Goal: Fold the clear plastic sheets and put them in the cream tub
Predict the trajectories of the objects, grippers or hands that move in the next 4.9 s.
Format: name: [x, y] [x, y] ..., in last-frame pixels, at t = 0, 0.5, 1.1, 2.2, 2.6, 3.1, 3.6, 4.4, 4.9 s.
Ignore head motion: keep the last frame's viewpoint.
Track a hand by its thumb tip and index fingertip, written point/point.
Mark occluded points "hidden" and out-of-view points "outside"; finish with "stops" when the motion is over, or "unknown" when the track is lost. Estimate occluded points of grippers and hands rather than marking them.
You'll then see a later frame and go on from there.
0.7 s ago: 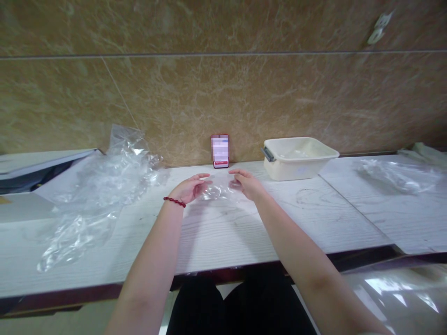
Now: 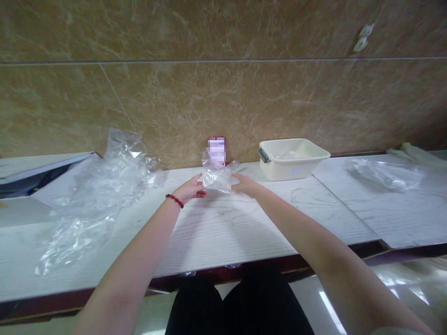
clear plastic sheet: [218, 177] [226, 205] [220, 211] [219, 207] [220, 207] [219, 206] [222, 205] [220, 205] [220, 200]
left hand: [208, 188]/[203, 173] [226, 207]/[216, 198] [184, 191]/[184, 187] [197, 194]/[191, 192] [201, 192]/[199, 187] [195, 192]/[194, 186] [221, 211]/[224, 202] [218, 195]/[220, 185] [210, 189]/[210, 179]
right hand: [233, 188]/[230, 174] [232, 211]/[234, 200] [231, 209]/[238, 196] [218, 214]/[220, 201] [218, 214]/[219, 201] [218, 214]/[219, 201] [219, 215]/[219, 201] [220, 212]/[220, 198] [227, 201]/[229, 190]

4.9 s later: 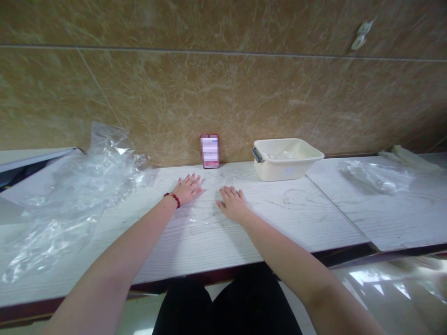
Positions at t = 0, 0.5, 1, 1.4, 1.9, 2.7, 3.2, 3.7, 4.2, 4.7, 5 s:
left hand: [202, 189]/[201, 178] [222, 214]/[221, 199] unknown
right hand: [218, 202]/[221, 190] [214, 192]/[211, 185] [215, 181]/[215, 172] [207, 184]/[205, 175] unknown

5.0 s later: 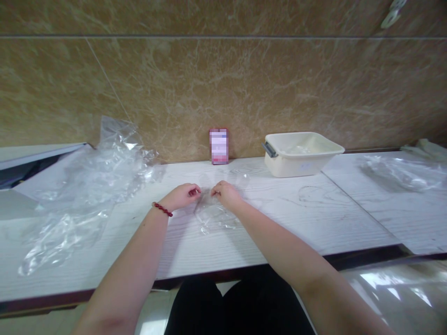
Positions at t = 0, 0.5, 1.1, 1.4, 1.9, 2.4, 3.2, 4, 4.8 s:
left hand: [200, 195]/[201, 194] [205, 205]/[207, 195] [205, 206]/[207, 195] [204, 213]/[206, 192] [218, 209]/[218, 188] [240, 235]/[247, 215] [236, 228]/[244, 210] [229, 207]/[231, 197] [230, 201]/[228, 189]
right hand: [217, 194]/[211, 196] [219, 194]/[214, 196] [218, 199]/[214, 196] [222, 202]/[219, 194] [245, 186]/[244, 182] [249, 177]/[254, 176] [239, 186]/[243, 174] [236, 188]/[235, 176] [239, 191]/[231, 181]

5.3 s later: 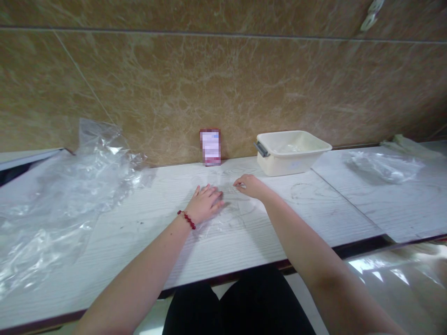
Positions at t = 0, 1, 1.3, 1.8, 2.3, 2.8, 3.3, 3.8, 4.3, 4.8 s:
left hand: [224, 203]/[222, 195] [220, 203]/[220, 195] [217, 202]/[217, 189] [197, 229]/[198, 221] [203, 233]/[203, 235] [203, 214]/[202, 215] [202, 233]/[212, 219] [206, 209]/[207, 210] [200, 193]/[198, 193] [201, 211]/[206, 205]
right hand: [238, 187]/[234, 186] [235, 195]/[230, 187] [236, 195]/[231, 185] [235, 191]/[231, 190] [236, 193]/[230, 192] [240, 193]/[230, 190] [240, 195]/[229, 191] [243, 195]/[230, 190] [236, 203]/[227, 190] [234, 203]/[231, 201]

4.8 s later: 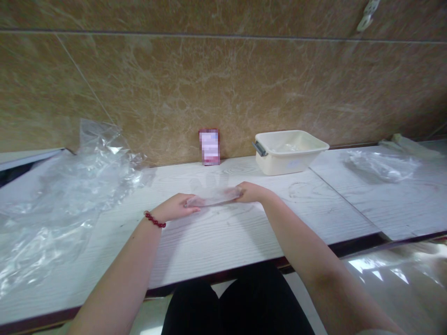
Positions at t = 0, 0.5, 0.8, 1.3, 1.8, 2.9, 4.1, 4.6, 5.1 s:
clear plastic sheet: [214, 196] [213, 205] [212, 208] [210, 199] [210, 199] [211, 198] [214, 193] stops
left hand: [200, 209]/[205, 204] [200, 215]/[205, 219] [199, 213]/[205, 215] [199, 199]/[192, 204] [194, 196]/[189, 202] [192, 195]/[190, 198] [199, 191]/[200, 186] [198, 193]/[199, 185] [195, 192]/[201, 184]
right hand: [233, 201]/[229, 200] [235, 207]/[225, 206] [234, 212]/[226, 211] [227, 198]/[231, 199] [229, 197]/[231, 196] [234, 195]/[231, 192] [229, 189]/[226, 183] [228, 191]/[227, 183] [227, 192]/[228, 184]

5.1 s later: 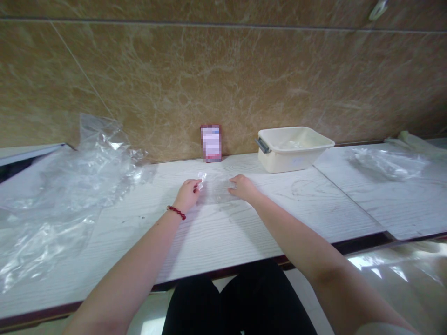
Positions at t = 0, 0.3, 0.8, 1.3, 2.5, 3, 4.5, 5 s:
clear plastic sheet: [216, 188] [215, 189] [215, 189] [216, 189] [220, 189] [218, 190] [225, 191] [224, 193]
left hand: [197, 189]/[203, 181] [195, 190]/[200, 186] [195, 184]/[193, 176] [199, 186]/[203, 179] [218, 197]/[219, 185] [217, 197]/[215, 184] [232, 206]/[227, 189] [232, 203]/[227, 188]
right hand: [229, 190]/[230, 181] [228, 190]/[231, 182] [228, 190]/[231, 182] [228, 191]/[230, 182] [236, 175]/[237, 168] [215, 184]/[216, 177] [242, 196]/[239, 190] [242, 203]/[236, 198]

